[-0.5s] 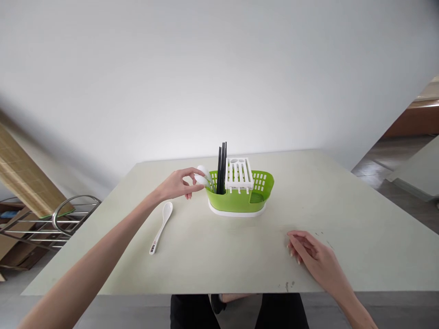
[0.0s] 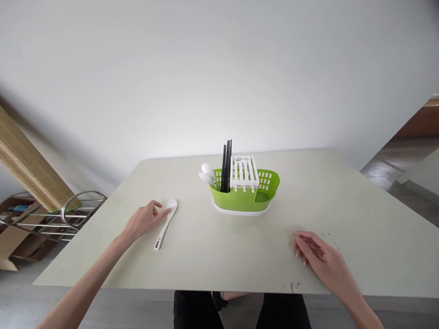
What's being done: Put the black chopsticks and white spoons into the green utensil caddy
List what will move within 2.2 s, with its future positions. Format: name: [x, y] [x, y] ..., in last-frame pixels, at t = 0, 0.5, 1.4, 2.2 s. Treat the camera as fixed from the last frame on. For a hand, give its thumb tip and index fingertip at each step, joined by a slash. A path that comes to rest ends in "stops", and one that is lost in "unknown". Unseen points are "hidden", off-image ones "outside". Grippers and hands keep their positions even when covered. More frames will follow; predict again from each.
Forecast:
white spoon: [166, 222] [166, 201] [214, 182] [211, 182]
left hand: [171, 210]/[162, 210] [173, 192]/[164, 202] [213, 184]/[216, 185] [175, 194]/[178, 188]
right hand: [298, 239]/[293, 239] [297, 238]/[293, 239] [296, 235]/[291, 235] [284, 225]/[282, 222]

